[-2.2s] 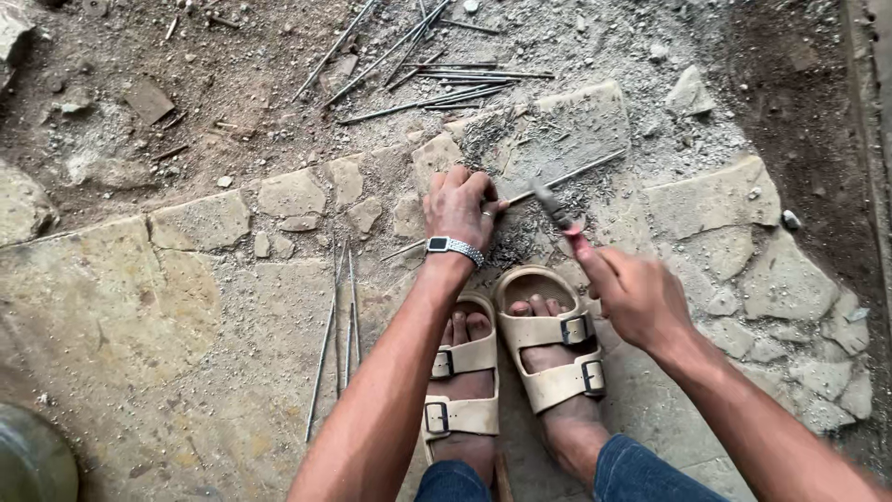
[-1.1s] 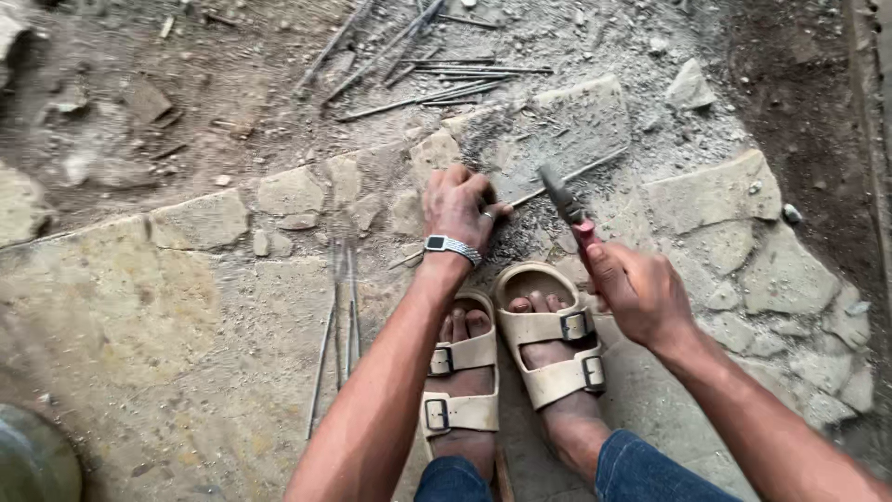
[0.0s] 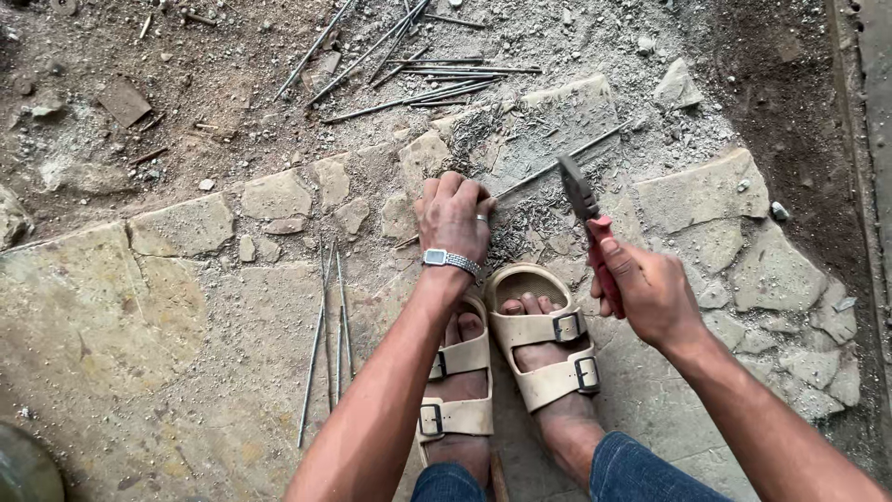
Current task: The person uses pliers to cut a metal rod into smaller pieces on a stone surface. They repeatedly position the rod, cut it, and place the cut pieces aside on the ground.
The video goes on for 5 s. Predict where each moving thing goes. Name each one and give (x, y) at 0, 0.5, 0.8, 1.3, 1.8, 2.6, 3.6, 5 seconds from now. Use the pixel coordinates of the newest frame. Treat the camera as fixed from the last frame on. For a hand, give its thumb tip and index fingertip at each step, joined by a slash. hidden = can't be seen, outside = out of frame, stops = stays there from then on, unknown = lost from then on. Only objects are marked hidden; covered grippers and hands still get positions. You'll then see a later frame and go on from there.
red-handled pliers: (598, 231) (600, 211) (577, 223) (596, 209) (593, 228) (558, 226) (578, 220) (643, 194)
left hand: (493, 200)/(484, 194) (496, 203)/(486, 199) (496, 205)/(486, 198) (490, 205)/(485, 200) (487, 210)/(483, 203) (488, 210)/(488, 205) (479, 218)/(485, 203) (480, 213)/(486, 207)
right hand: (612, 243)/(597, 280) (606, 229)/(581, 253) (583, 236)/(578, 266) (602, 242)/(589, 250) (597, 257)/(593, 263) (577, 244)/(585, 266) (582, 240)/(590, 255) (638, 214)/(620, 241)

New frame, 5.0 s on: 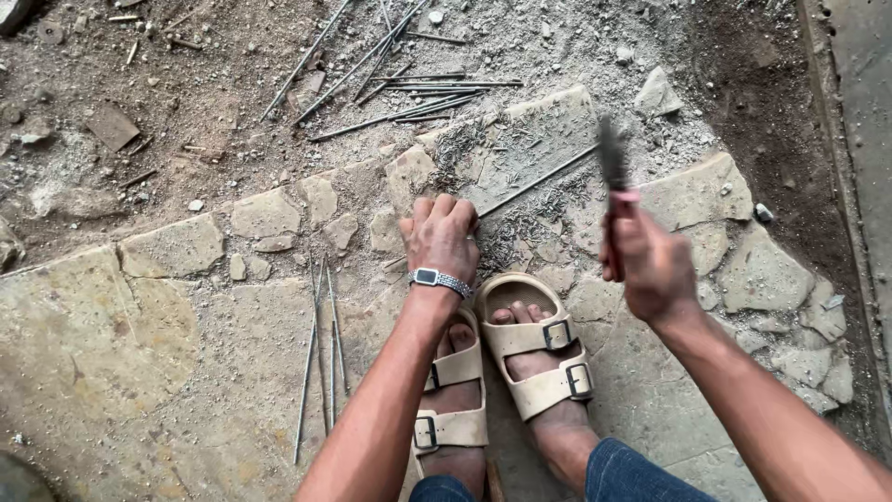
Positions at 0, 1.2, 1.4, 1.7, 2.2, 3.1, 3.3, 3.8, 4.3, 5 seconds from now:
red-handled pliers: (619, 199) (593, 218) (601, 238) (645, 214) (654, 207) (629, 218) (628, 216) (628, 198) (598, 208) (553, 230)
long thin metal rod: (499, 204) (503, 201) (495, 210) (437, 200) (417, 232) (467, 201) (483, 196) stops
left hand: (464, 224)/(469, 218) (460, 229)/(467, 218) (463, 222)/(462, 216) (445, 200)/(437, 187) (475, 198)/(486, 198) (496, 241)/(483, 200) (496, 242)/(478, 197) (515, 255)/(487, 205) (540, 268)/(485, 208) (541, 267)/(489, 205)
right hand: (614, 219)/(601, 246) (605, 229)/(597, 267) (617, 253)/(598, 289) (666, 237)/(625, 260) (672, 228)/(632, 249) (644, 240)/(619, 266) (642, 240)/(616, 261) (633, 243)/(600, 237) (598, 249)/(589, 247) (564, 257)/(581, 258)

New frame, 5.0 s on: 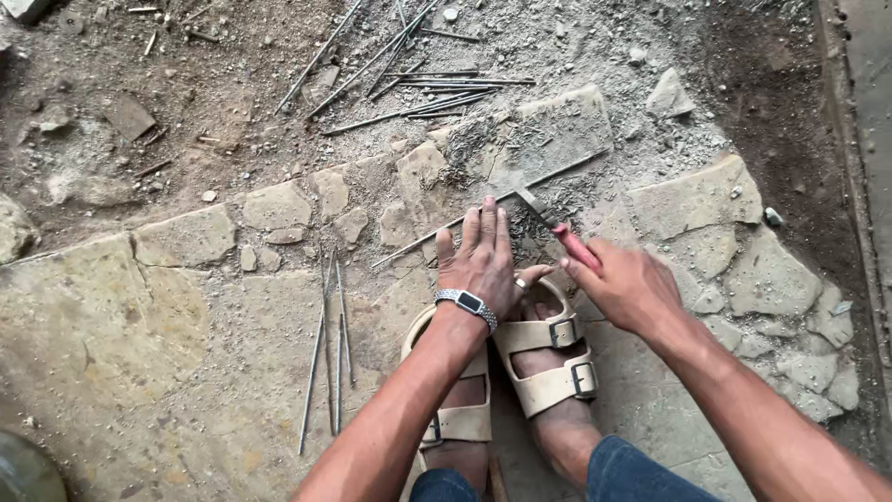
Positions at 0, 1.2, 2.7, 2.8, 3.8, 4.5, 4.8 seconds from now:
red-handled pliers: (563, 233) (559, 226) (603, 213) (611, 210) (602, 211) (652, 184) (605, 223)
left hand: (549, 270)/(498, 207) (542, 268)/(496, 205) (540, 261)/(500, 201) (540, 264)/(501, 205) (526, 257)/(496, 201) (553, 265)/(523, 199) (554, 267)/(521, 201)
right hand: (573, 260)/(591, 262) (564, 255)/(581, 268) (591, 241)/(591, 255) (591, 234)/(590, 240) (585, 246)/(587, 263) (622, 219)/(613, 227) (591, 251)/(596, 267)

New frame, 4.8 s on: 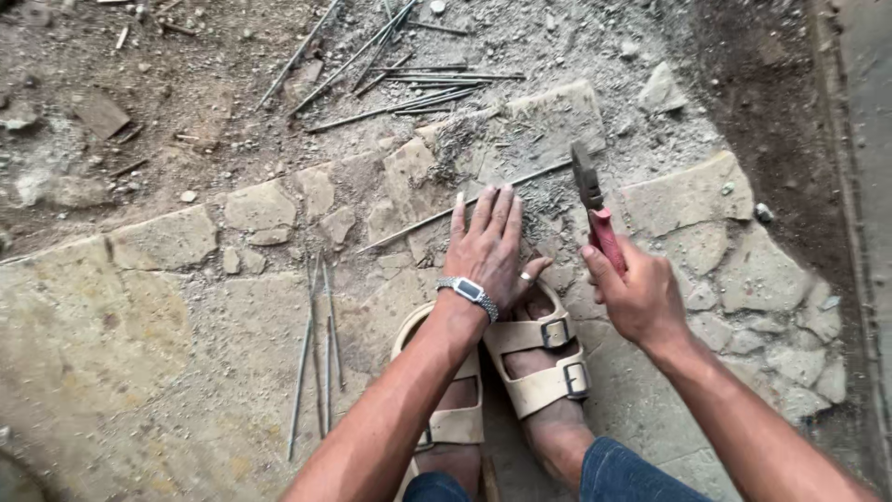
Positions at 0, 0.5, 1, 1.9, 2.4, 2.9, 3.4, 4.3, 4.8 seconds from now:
red-handled pliers: (598, 218) (570, 224) (584, 205) (618, 187) (596, 214) (574, 213) (603, 199) (636, 185) (607, 214)
left hand: (547, 263)/(513, 196) (546, 260)/(513, 196) (548, 264)/(522, 194) (547, 259)/(519, 204) (546, 259)/(519, 207) (546, 258)/(520, 206) (547, 256)/(521, 205) (552, 257)/(536, 196) (559, 270)/(527, 189)
right hand: (583, 246)/(588, 263) (568, 261)/(579, 280) (578, 236)/(586, 249) (612, 230)/(607, 248) (579, 245)/(584, 267) (575, 243)/(587, 274) (600, 229)/(605, 256) (617, 221)/(611, 243) (599, 243)/(601, 267)

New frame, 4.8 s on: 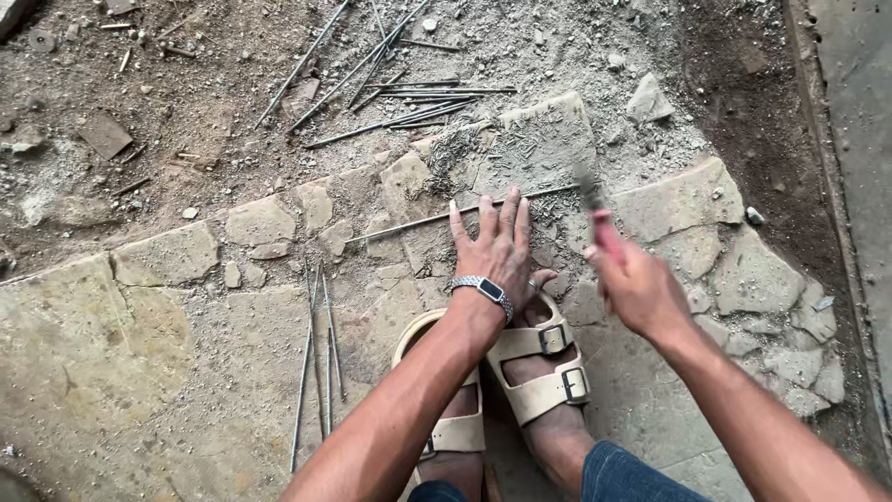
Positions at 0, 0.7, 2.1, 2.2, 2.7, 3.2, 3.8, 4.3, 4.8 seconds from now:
red-handled pliers: (601, 219) (642, 208) (634, 191) (640, 198) (650, 179) (624, 201) (604, 203) (580, 226) (610, 218)
left hand: (556, 276)/(522, 196) (552, 261)/(519, 197) stops
right hand: (594, 248)/(597, 272) (621, 236)/(613, 247) (626, 223)/(610, 234) (624, 229)/(611, 238) (636, 220)/(620, 227) (606, 227)/(609, 247) (591, 232)/(597, 257) (592, 250)/(604, 282) (599, 249)/(607, 281)

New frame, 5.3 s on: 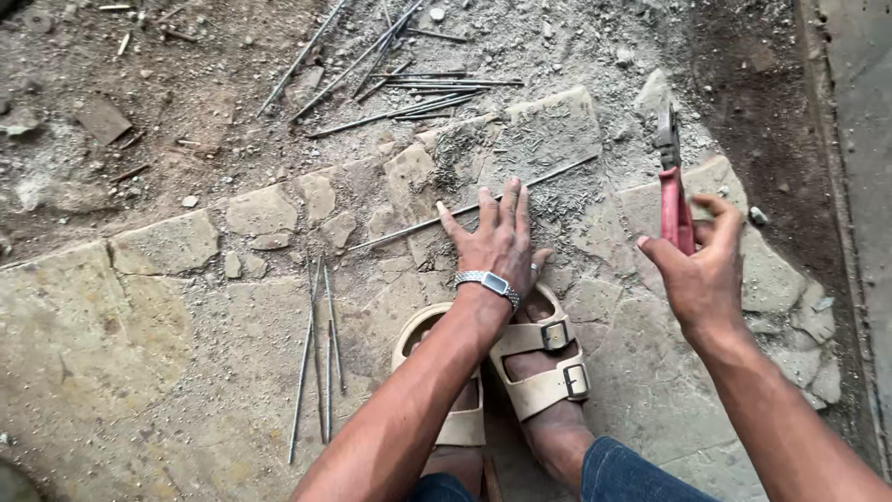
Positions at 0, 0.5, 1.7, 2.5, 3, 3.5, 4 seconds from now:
red-handled pliers: (670, 179) (588, 222) (623, 201) (608, 214) (602, 201) (592, 210) (559, 230)
left hand: (553, 251)/(524, 185) (556, 254)/(526, 187) (529, 230)/(506, 176) (476, 195)/(476, 190) (474, 199)/(477, 193) (469, 201)/(476, 195) (478, 205)/(478, 200)
right hand: (646, 241)/(697, 205) (599, 279)/(617, 207) (628, 264)/(607, 251) (620, 270)/(599, 260) (604, 254)/(622, 189) (591, 262)/(594, 212) (590, 263)/(583, 244)

